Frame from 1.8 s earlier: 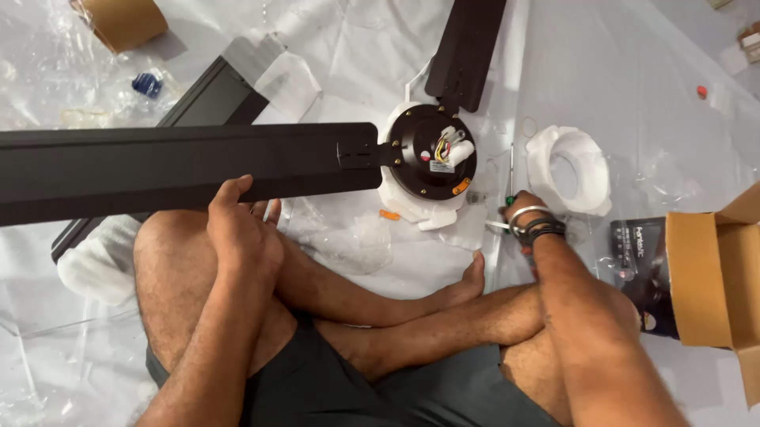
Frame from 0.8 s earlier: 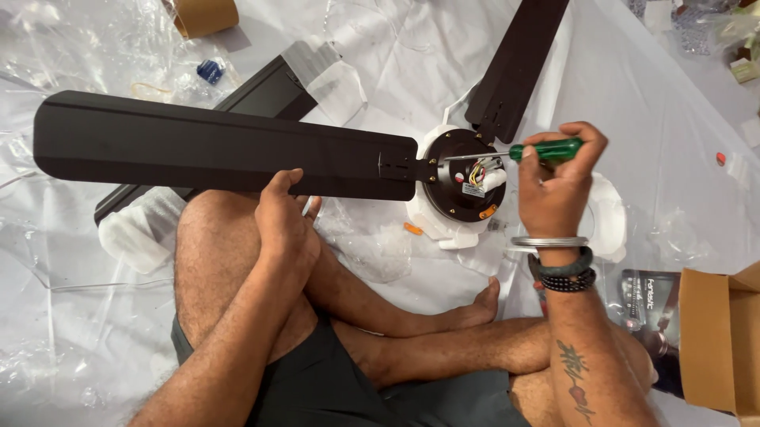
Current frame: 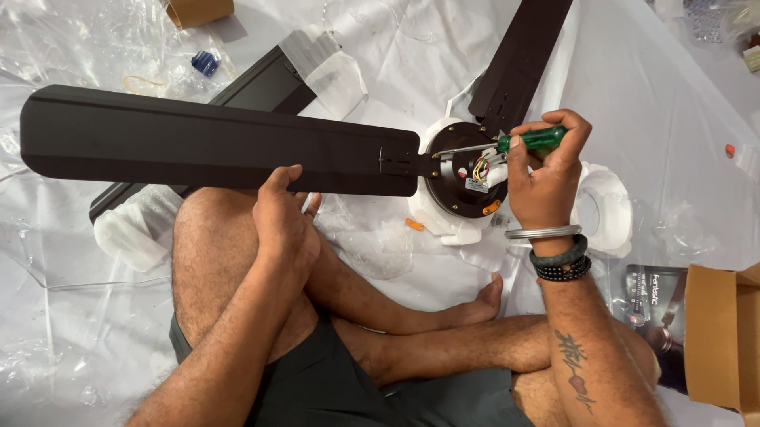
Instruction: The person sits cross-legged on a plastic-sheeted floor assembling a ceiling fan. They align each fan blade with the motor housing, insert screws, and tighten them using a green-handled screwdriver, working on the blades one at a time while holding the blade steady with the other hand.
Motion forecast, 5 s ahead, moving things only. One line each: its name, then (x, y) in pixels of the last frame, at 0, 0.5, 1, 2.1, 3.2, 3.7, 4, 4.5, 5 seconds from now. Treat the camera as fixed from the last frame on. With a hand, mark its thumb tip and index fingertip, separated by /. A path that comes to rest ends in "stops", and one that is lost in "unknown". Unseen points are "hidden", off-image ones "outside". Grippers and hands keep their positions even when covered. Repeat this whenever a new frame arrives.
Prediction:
green-handled screwdriver: (501, 144) (498, 149) (508, 137) (492, 138) (497, 140) (492, 141) (490, 141) stops
right hand: (517, 138)/(549, 118) (511, 144)/(542, 128) (526, 116)/(552, 120) (496, 128)/(520, 117) (505, 125)/(529, 108) (498, 123)/(518, 98) (492, 125)/(513, 106) (496, 123)/(516, 87) (495, 128)/(509, 96)

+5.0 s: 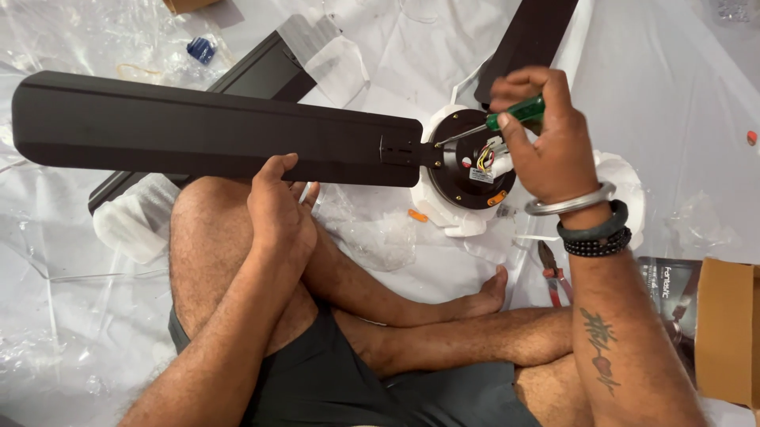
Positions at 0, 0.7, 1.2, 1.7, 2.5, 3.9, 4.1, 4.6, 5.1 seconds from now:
green-handled screwdriver: (493, 122) (496, 117) (502, 115) (496, 112) (501, 124) (496, 145) (493, 154) (496, 153) (498, 139)
dark ceiling fan with two blades: (469, 159) (471, 159) (473, 156) (473, 156) (472, 166) (473, 184) stops
left hand: (287, 158)/(283, 161) (291, 158)/(290, 161) (291, 156)/(285, 164) (291, 155)/(284, 169) (285, 140)/(286, 136) stops
right hand: (501, 114)/(516, 79) (499, 101)/(524, 80) (510, 102)/(525, 68) (498, 97)/(531, 71) (511, 113)/(528, 81) (498, 126)/(521, 116) (493, 145)/(510, 114) (492, 126)/(519, 112) (506, 109)/(532, 110)

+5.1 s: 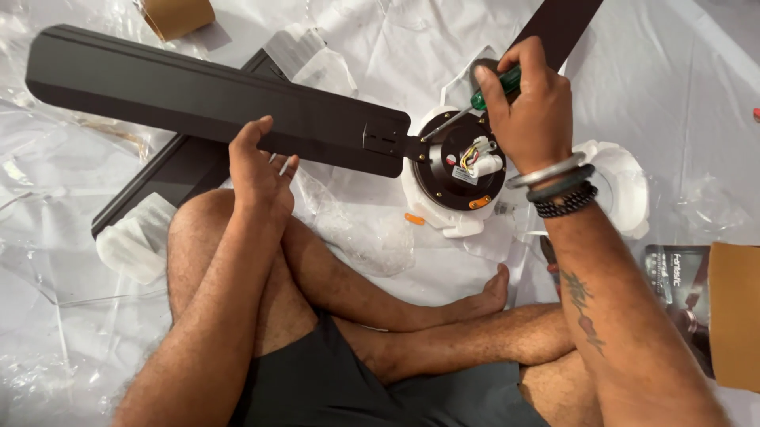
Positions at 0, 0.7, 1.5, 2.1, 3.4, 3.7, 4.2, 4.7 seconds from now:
green-handled screwdriver: (477, 101) (468, 105) (471, 108) (471, 106) (472, 131) (474, 135) (470, 125) (470, 128)
left hand: (264, 120)/(268, 120) (263, 121)/(269, 122) (263, 121)/(268, 120) (265, 120)/(267, 123) (263, 120)/(259, 130) (261, 118)/(253, 132) (257, 119)/(260, 125) (261, 118)/(264, 119)
right hand: (481, 68)/(508, 65) (466, 96)/(480, 64) (472, 90)/(493, 73) (473, 91)/(488, 58) (477, 115)/(495, 88) (477, 122)/(495, 96) (470, 111)/(496, 91) (465, 116)/(485, 95)

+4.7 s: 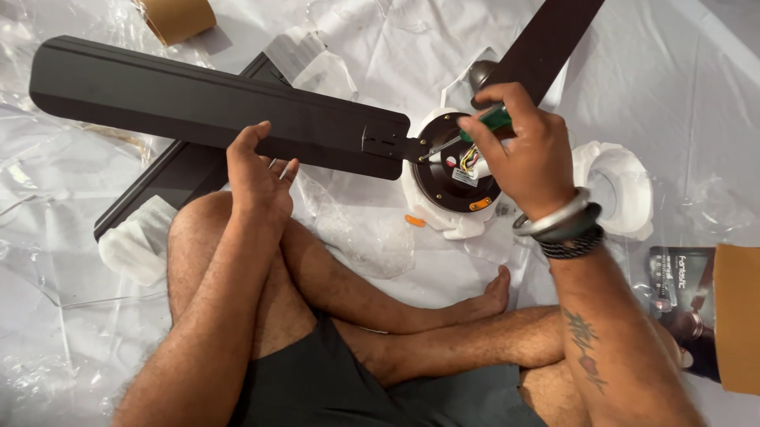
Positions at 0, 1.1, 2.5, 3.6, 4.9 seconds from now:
right hand: (463, 121)/(483, 100) (473, 112)/(494, 83) (514, 70)/(484, 114) (527, 67)/(503, 122) (508, 78)/(496, 124)

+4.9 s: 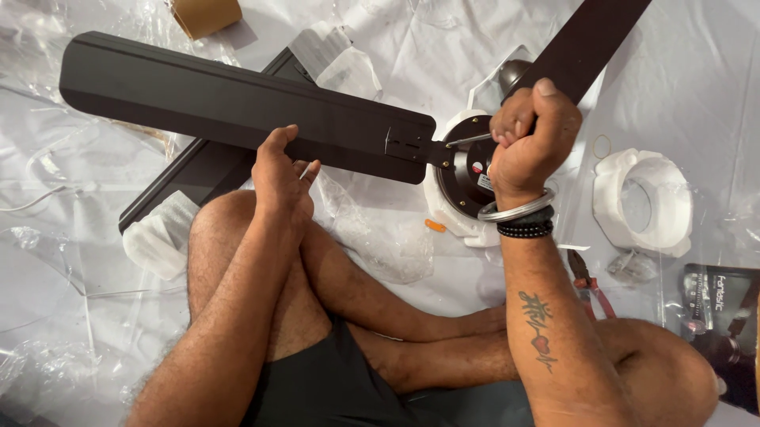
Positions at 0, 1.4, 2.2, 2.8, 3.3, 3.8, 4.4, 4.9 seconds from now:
green-handled screwdriver: (496, 134) (503, 116) (496, 113) (499, 122) (754, 269) (568, 238) (557, 214) (680, 253)
dark ceiling fan with two blades: (483, 164) (490, 165) (484, 161) (486, 168) (494, 182) (476, 174) (483, 173) (522, 179)
left hand: (289, 129)/(293, 132) (292, 127)/(296, 132) (286, 126)/(292, 131) (278, 126)/(288, 131) (330, 155)/(332, 155) (391, 172)/(387, 177) (427, 175)/(427, 194) (527, 234)/(524, 215)
right hand: (547, 87)/(530, 136) (568, 45)/(545, 101) (555, 44)/(539, 109) (565, 50)/(524, 100) (728, 237)/(720, 263) (540, 246)/(563, 220) (533, 220)/(553, 192) (716, 235)/(648, 257)

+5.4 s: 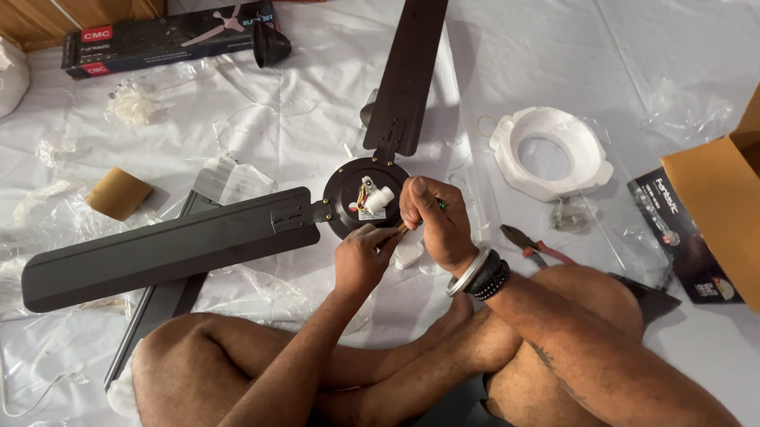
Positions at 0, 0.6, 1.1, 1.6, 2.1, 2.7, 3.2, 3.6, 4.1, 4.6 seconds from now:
green-handled screwdriver: (427, 211) (381, 229) (392, 213) (400, 206) (398, 212) (394, 211) (392, 205) (408, 208) (395, 207) (415, 210)
left hand: (399, 237)/(395, 230) (396, 250)/(389, 248) (399, 230)/(392, 231) (398, 237)/(394, 236) (393, 233)/(387, 234) (388, 240)/(385, 235) (388, 235)/(389, 231) (394, 235)/(393, 230) (393, 247)/(384, 240) (395, 245)/(392, 236)
right hand: (418, 183)/(421, 218) (369, 224)/(397, 244) (390, 179)/(384, 200) (386, 208)/(370, 176) (374, 218)/(377, 200) (380, 217)/(366, 193) (381, 216)/(371, 186) (385, 209)/(370, 177) (383, 221)/(364, 177) (388, 213)/(404, 179)

